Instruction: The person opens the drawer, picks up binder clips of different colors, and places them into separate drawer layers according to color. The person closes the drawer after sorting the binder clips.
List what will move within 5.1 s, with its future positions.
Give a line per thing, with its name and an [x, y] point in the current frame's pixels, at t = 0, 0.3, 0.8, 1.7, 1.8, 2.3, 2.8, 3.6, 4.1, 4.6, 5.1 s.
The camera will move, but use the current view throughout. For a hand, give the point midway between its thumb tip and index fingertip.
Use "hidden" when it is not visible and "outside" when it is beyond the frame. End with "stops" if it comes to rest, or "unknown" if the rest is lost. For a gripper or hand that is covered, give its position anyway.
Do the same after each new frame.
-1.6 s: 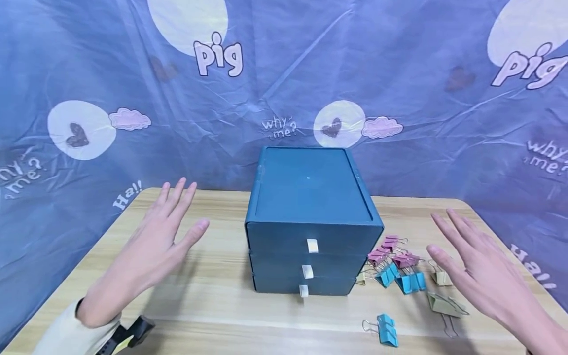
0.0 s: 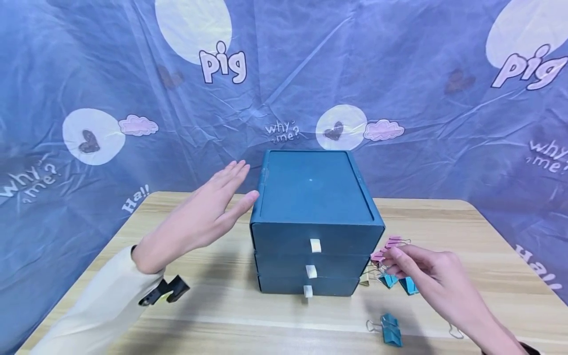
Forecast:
teal top drawer with white pull tab: [316, 240] [316, 240] [316, 240] [316, 240] [316, 240] [317, 240] [318, 240] [318, 247] [319, 253] [320, 262] [322, 266]
left hand: [255, 181] [266, 176] [278, 177] [283, 179] unknown
right hand: [395, 258] [385, 263] [363, 270] [317, 256] [316, 253] [307, 248] [305, 249] [305, 259] [305, 278] [304, 300] [305, 311]

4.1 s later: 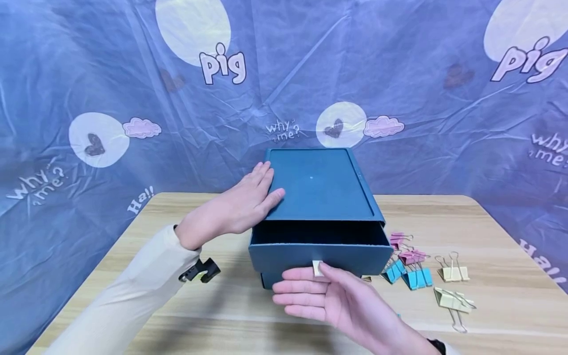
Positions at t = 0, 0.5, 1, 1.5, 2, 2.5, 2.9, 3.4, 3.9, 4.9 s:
teal top drawer with white pull tab: [319, 249] [321, 260] stops
blue binder clip: [391, 326] [391, 326] [391, 326] [391, 326] [391, 326] [391, 326] [391, 326] [391, 326] [390, 325] [430, 288]
right hand: [305, 273] [304, 294] [305, 305] [304, 334] outside [392, 333] [401, 338] [402, 332] [397, 334] [443, 295]

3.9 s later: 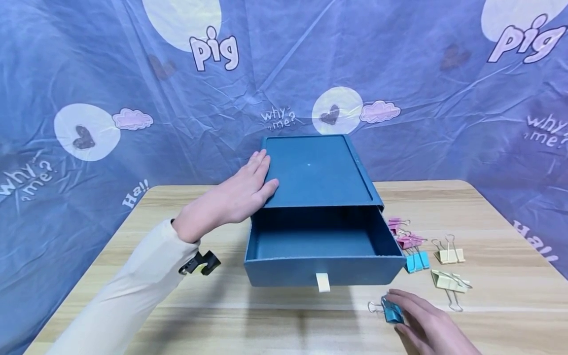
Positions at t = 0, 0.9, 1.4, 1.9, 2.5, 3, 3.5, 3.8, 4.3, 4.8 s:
blue binder clip: [391, 310] [431, 271] [440, 217] [370, 199] [304, 210] [291, 231] stops
right hand: [396, 317] [441, 278] [459, 225] [380, 205] [307, 213] [294, 217] [383, 187] [427, 195] [441, 237] [429, 259]

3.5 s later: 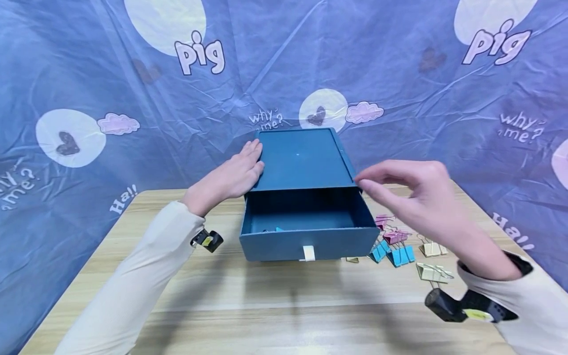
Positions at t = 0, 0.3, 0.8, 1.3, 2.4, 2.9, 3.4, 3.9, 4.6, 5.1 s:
blue binder clip: [402, 255] [402, 255] [402, 255] [402, 255] [408, 256] [414, 259] [415, 260] [418, 259] [419, 250] [414, 242]
right hand: [365, 185] [407, 191] [423, 230] [413, 252] [410, 257] [417, 256] [418, 257] [421, 256] [423, 249] [420, 239]

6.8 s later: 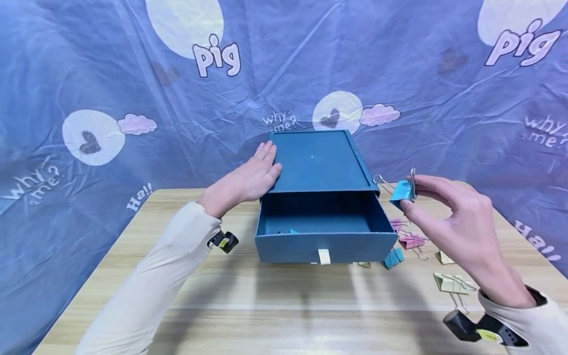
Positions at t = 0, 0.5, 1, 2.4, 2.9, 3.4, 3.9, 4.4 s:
blue binder clip: [403, 190] [388, 187] [353, 198] [332, 229] [325, 228] [329, 231] stops
right hand: [416, 191] [401, 188] [364, 199] [332, 228] [327, 226] [378, 202] [412, 220] [405, 244]

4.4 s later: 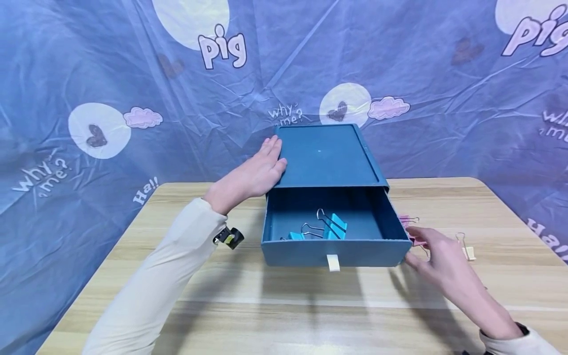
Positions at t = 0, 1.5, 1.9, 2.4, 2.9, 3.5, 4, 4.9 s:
blue binder clip: hidden [408, 258] [409, 256] [412, 253] [415, 244] [419, 217] [400, 178] [353, 201]
right hand: [414, 241] [408, 261] [409, 257] [414, 255] [415, 246] [425, 218] [408, 179] [359, 205]

